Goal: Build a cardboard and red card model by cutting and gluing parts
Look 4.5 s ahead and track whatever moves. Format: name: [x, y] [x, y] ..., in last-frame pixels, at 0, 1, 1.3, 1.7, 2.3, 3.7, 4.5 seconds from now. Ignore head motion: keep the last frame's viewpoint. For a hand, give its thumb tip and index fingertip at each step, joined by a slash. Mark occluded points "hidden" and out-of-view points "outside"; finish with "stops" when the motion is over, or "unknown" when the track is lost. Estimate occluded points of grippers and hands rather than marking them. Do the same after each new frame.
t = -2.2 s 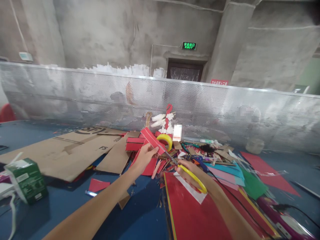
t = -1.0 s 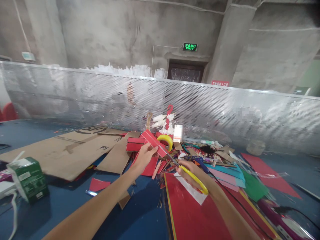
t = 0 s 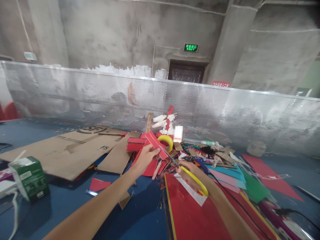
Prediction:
red card strip with white lines: [157, 145] [159, 147] [159, 149] [158, 148] [159, 150] [161, 155] [161, 154]

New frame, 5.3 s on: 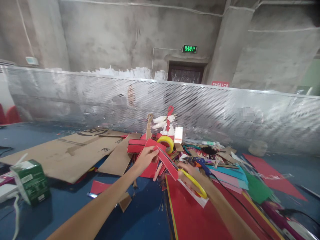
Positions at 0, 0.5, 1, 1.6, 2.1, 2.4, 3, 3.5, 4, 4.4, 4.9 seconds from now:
scissors with yellow and red handles: [181, 171] [180, 170] [179, 170] [179, 170] [183, 172] [186, 172] [189, 181] stops
red card strip with white lines: [162, 157] [162, 157] [162, 157] [163, 159] [163, 161] [147, 172] [143, 174] stops
narrow red card strip: hidden hidden hidden hidden hidden [164, 169] [166, 169] [159, 161] [171, 170] [177, 166] [163, 164]
left hand: [160, 150]/[157, 158] [160, 151]/[157, 158] [161, 151]/[158, 158] [160, 150]/[157, 158] [159, 150]/[155, 158] [147, 159]/[145, 159] [151, 163]/[157, 160] [158, 161]/[155, 165] [166, 167]/[158, 175] [145, 136]/[142, 136] [151, 134]/[148, 136]

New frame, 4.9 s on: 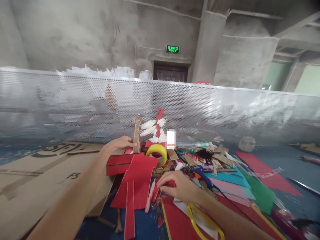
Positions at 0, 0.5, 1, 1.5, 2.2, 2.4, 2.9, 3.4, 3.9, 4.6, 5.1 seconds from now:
narrow red card strip: [158, 189] [155, 191] [158, 214] [158, 219] [161, 223] [160, 224] [140, 228] [141, 237] stops
cardboard and red card model with looped post: [127, 159] [126, 149] [151, 162] [151, 166] [151, 167] [150, 167] [150, 168] [150, 168] [149, 168] [150, 168] [152, 170]
blue hot glue gun: [201, 174] [201, 174] [201, 174] [201, 174] [201, 174] [201, 174] [201, 174] [200, 171] [199, 169] [200, 156] [189, 165]
left hand: [139, 147]/[135, 148] [134, 130]/[135, 128] [159, 153]/[161, 151] [161, 159]/[163, 156] [161, 159]/[163, 157] [161, 160]/[164, 159] [161, 159]/[163, 159] [162, 158]/[164, 156] [161, 159]/[164, 159] [161, 157]/[163, 158] [164, 158]/[164, 160]
right hand: [162, 188]/[156, 190] [161, 198]/[155, 205] [166, 199]/[158, 211] [153, 211]/[150, 211] [156, 215]/[153, 217] [152, 219]/[154, 207] [150, 232]/[149, 227] [174, 184]/[179, 183] [198, 172]/[207, 178] [199, 162]/[204, 165] [192, 180]/[195, 181]

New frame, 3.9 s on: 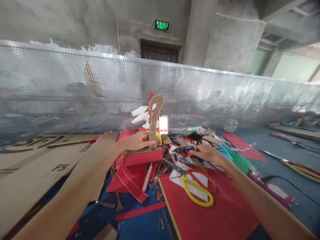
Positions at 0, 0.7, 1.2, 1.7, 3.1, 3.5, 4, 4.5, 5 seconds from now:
blue hot glue gun: [191, 149] [192, 138] [182, 145] [171, 144] [153, 149] [151, 150] [153, 148] [168, 146] [158, 148]
right hand: [190, 152]/[197, 156] [191, 143]/[195, 145] [187, 158]/[188, 159] [168, 151]/[170, 155] [151, 155]/[153, 154] [149, 155]/[153, 155] [151, 154]/[154, 153] [166, 150]/[166, 150] [156, 153]/[160, 154]

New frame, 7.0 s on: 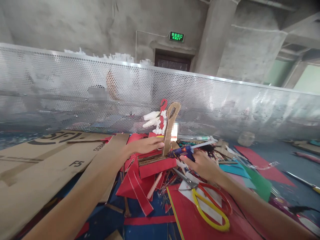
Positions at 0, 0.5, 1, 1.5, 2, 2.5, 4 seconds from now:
blue hot glue gun: [186, 152] [195, 150] [194, 150] [192, 151] [174, 154] [175, 154] hidden
left hand: [165, 145]/[173, 143] [165, 145]/[173, 144] [165, 145]/[172, 145] [165, 145]/[172, 145] [165, 145]/[171, 147] [166, 146]/[172, 146] [166, 139]/[170, 126]
right hand: [183, 156]/[183, 159] [193, 154]/[194, 159] [191, 155]/[194, 161] [188, 154]/[189, 158] [170, 159]/[171, 160] [172, 159]/[172, 160] unknown

